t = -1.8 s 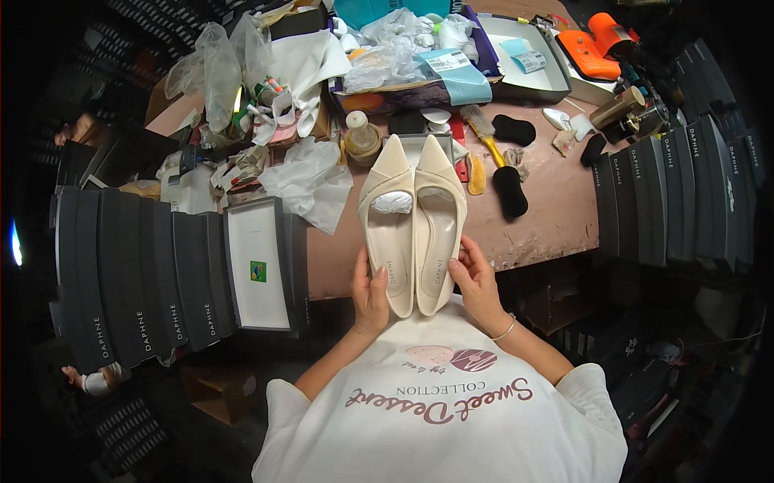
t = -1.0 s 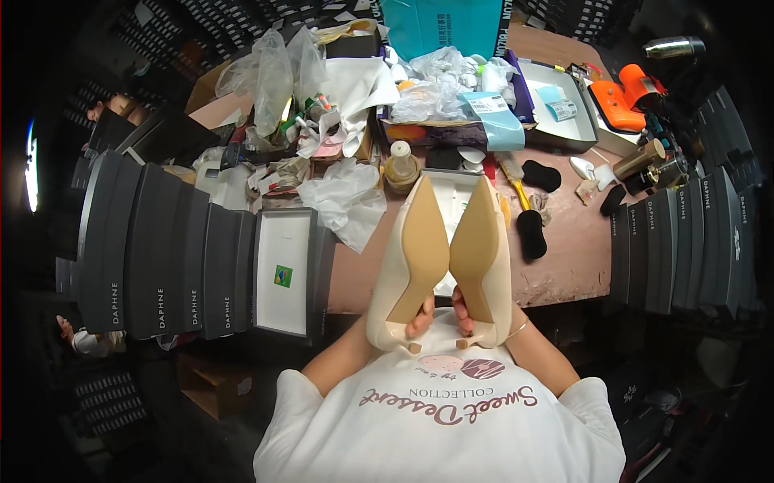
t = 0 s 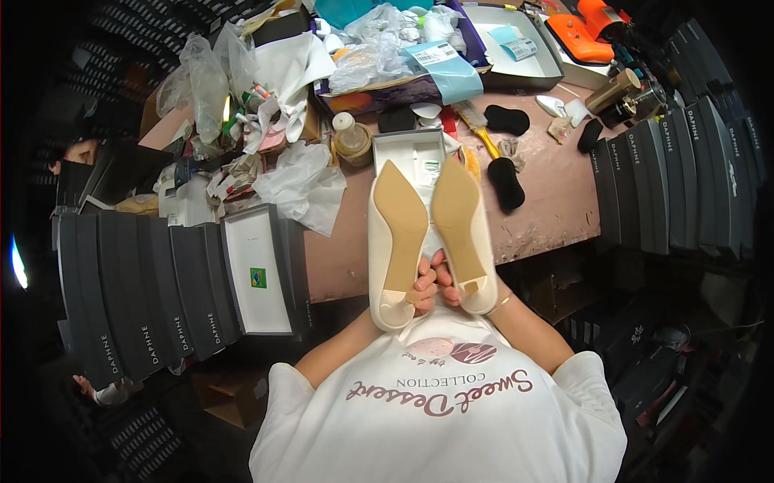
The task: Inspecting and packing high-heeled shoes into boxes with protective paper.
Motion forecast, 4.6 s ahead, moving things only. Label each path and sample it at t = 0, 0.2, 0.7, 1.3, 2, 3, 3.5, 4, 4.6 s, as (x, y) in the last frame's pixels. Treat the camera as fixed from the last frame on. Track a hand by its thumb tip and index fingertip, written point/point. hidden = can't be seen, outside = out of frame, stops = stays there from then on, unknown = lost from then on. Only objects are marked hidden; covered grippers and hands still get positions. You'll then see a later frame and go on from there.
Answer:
cream high-heeled shoe: (397, 244) (372, 247) (324, 243) stops
cream high-heeled shoe: (463, 234) (561, 198) (553, 196) stops
white tissue shoe bag: (415, 229) (415, 229) (415, 229) (403, 224) (360, 250) (588, 290) hidden hidden hidden
white tissue shoe bag: (302, 184) (302, 184) (302, 184) (302, 184) (302, 184) (302, 184) (297, 179) (300, 201) (313, 253)
left hand: (402, 258)/(418, 270) (376, 259)/(400, 265) (323, 255)/(305, 242) (372, 223)/(385, 217) (308, 253)/(321, 243) (466, 240)/(464, 230) (322, 187)/(312, 184) (228, 182)/(237, 175) (274, 298)/(265, 282)
right hand: (469, 245)/(443, 258) (550, 213)/(539, 207) (439, 194)/(436, 182) (411, 243)/(413, 217) (408, 248)/(409, 217) (582, 298)/(601, 288) (508, 295)/(508, 282) (340, 242)/(336, 197) (342, 223)/(343, 230)

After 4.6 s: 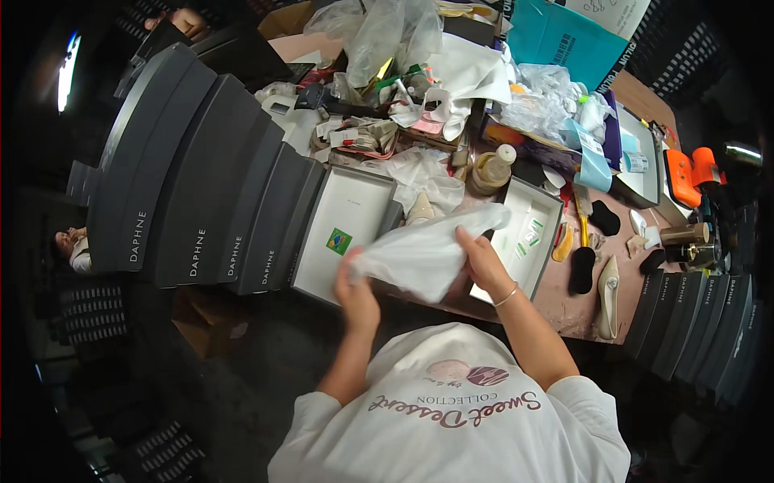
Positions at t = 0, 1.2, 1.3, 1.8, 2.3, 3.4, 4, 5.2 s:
cream high-heeled shoe: (420, 211) (512, 334) (515, 329) (530, 308) (543, 323) (531, 258) (582, 291) (546, 297)
white tissue shoe bag: (423, 251) (466, 242) (479, 252) (500, 260) (522, 261) (535, 283) (575, 299) (537, 299)
left hand: (358, 272)/(356, 253) (421, 246)/(443, 227) (434, 257)/(456, 239) (467, 254)/(490, 233) (512, 322)/(538, 297) (533, 346)/(537, 332) (526, 341)/(513, 343) (495, 270)/(522, 256)
right hand: (458, 237)/(448, 242) (550, 363)/(515, 339) (558, 353)/(516, 333) (569, 318)/(539, 304) (570, 333)/(542, 307) (511, 339)/(496, 306) (557, 321)/(543, 289) (539, 314)/(529, 298)

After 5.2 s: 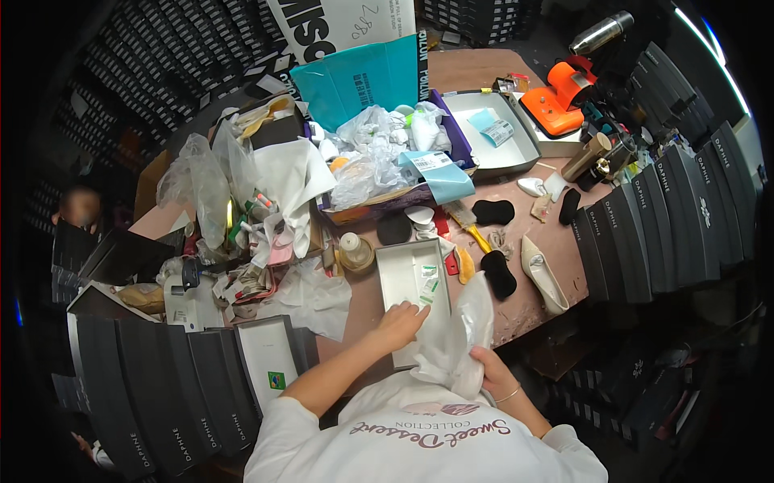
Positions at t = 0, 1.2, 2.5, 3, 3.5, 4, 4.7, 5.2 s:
cream high-heeled shoe: (466, 332) (396, 302) (413, 317) stops
cream high-heeled shoe: (543, 275) (543, 275) (543, 275) (543, 275) (543, 275) (545, 268) (512, 351) (518, 370)
white tissue shoe bag: (457, 341) (403, 308) (415, 317) stops
white tissue shoe bag: hidden hidden (425, 282) (413, 338) (407, 354) (446, 344) (489, 309) (504, 330)
left hand: (414, 330)/(431, 304) (413, 334)/(414, 328) (350, 294)/(349, 282) (384, 357)/(378, 349) (353, 350)/(352, 341) (416, 340)/(428, 326) (457, 301)/(464, 289) (495, 371)/(514, 356)
right hand: (469, 349)/(457, 337) (459, 157)/(456, 154) (497, 251)/(491, 254) (426, 335)/(425, 323) (437, 398)/(433, 392) (545, 301)/(550, 274) (528, 364)/(515, 346) (537, 374)/(517, 346)

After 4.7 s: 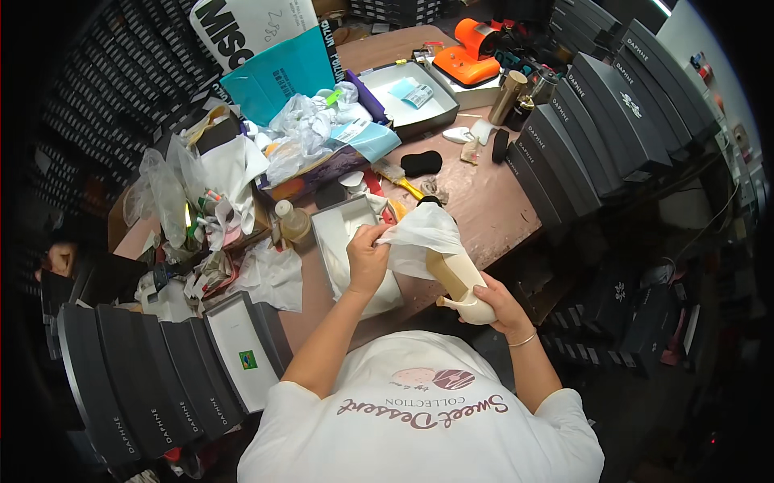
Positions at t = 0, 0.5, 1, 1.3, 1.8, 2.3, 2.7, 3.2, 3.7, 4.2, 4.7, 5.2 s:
cream high-heeled shoe: (457, 278) (464, 293) (458, 273) (453, 256) (437, 246) (460, 232) (476, 226) (421, 238) (399, 247) (374, 259) (382, 267) (382, 267)
white tissue shoe bag: (421, 239) (434, 249) (457, 264) (446, 252) (432, 254) (450, 231) (465, 234) (409, 239) (393, 248) (360, 258) (370, 267) (371, 275)
grey shoebox with white interior: (353, 260) (353, 260) (353, 260) (353, 260) (353, 260) (353, 260) (353, 260) (353, 260) (353, 260) (353, 260) (353, 260) (365, 277)
left hand: (388, 237)/(391, 224) (434, 293)/(446, 269) (451, 344)/(470, 332) (452, 352)/(470, 343) (371, 239)/(375, 233) (453, 325)/(448, 336) (424, 302)/(411, 272) (382, 274)/(365, 232) (380, 239)/(358, 223) (347, 277)/(344, 256) (358, 279)/(355, 266) (287, 339)/(262, 335)
right hand: (475, 287)/(461, 275) (483, 291)/(459, 271) (436, 301)/(449, 269) (428, 292)/(438, 257) (425, 290)/(430, 258) (425, 284)/(430, 253) (427, 268)/(438, 236) (456, 301)/(452, 284) (406, 282)/(412, 246) (382, 261)/(380, 234) (414, 293)/(407, 270) (417, 297)/(409, 278)

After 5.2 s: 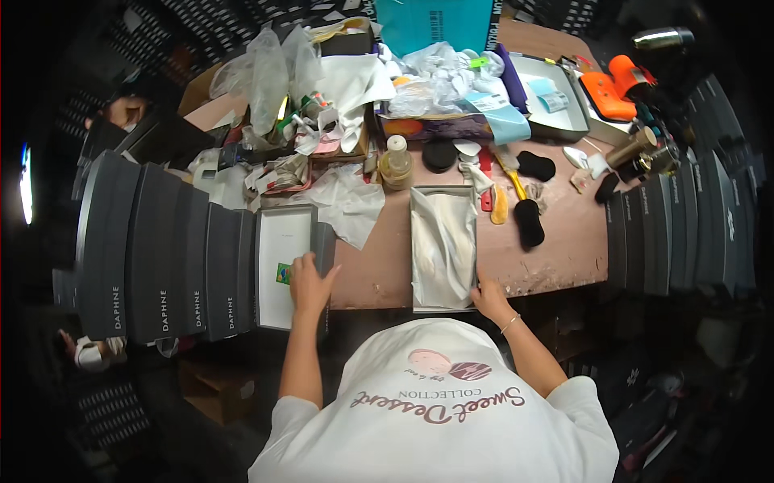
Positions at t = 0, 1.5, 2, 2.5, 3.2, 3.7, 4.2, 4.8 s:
grey shoebox with white interior: (444, 248) (413, 255) (430, 355) (470, 469) (474, 481) (463, 472) hidden hidden
grey shoebox lid with white interior: (287, 267) (422, 257) (453, 350) (485, 473) outside (465, 477) hidden hidden
closed grey shoebox: (324, 260) (324, 260) (324, 260) (324, 260) (324, 260) (324, 260) (324, 260) (308, 290)
left hand: (335, 270)/(312, 256) (391, 237)/(393, 238) (400, 275)/(412, 274) (417, 330)/(420, 327) (448, 411)/(448, 404) (429, 415)/(428, 405) (387, 393)/(389, 384) (269, 338)/(258, 318)
right hand: (476, 288)/(476, 267) (429, 288)/(437, 283) (433, 383)/(422, 356) outside/(464, 469) outside/(468, 477) (460, 470)/(455, 465) (427, 396)/(427, 384) (333, 324)/(344, 299)

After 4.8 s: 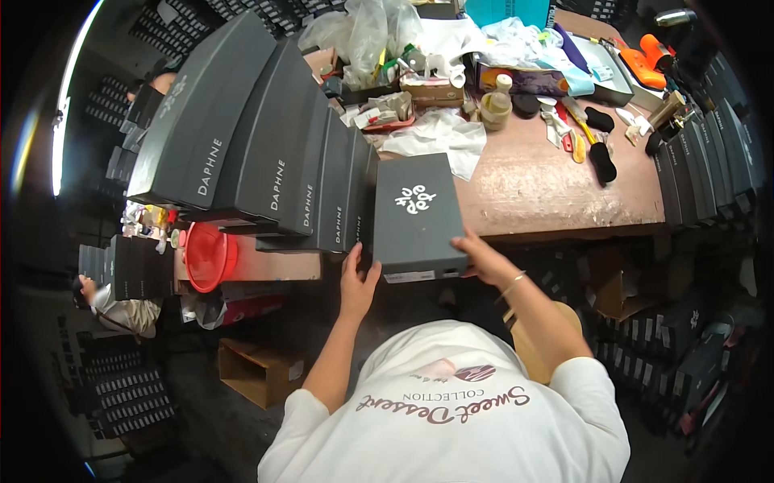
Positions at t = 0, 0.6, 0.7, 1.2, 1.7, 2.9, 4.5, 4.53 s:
closed grey shoebox: (417, 215) (469, 199) (480, 194) (534, 175) (516, 147) (534, 122) stops
light blue label backing strip: (573, 76) (573, 76) (573, 76) (573, 76) (573, 76) (603, 204) (465, 156) (465, 157)
white barcode label: (567, 70) (567, 70) (567, 70) (567, 70) (567, 70) (607, 174) (574, 156) (574, 156)
left hand: (376, 263)/(360, 245) (433, 203)/(448, 207) (447, 199)/(459, 205) (491, 163)/(514, 175) (494, 129)/(474, 118) (620, 176)/(617, 165) (505, 162)/(500, 122) (506, 163)/(501, 121)
right hand: (455, 239)/(456, 224) (516, 181)/(502, 208) (527, 171)/(512, 200) (579, 171)/(561, 144) (577, 137)/(569, 128) (621, 167)/(616, 134) (580, 117)/(585, 117) (581, 117)/(586, 118)

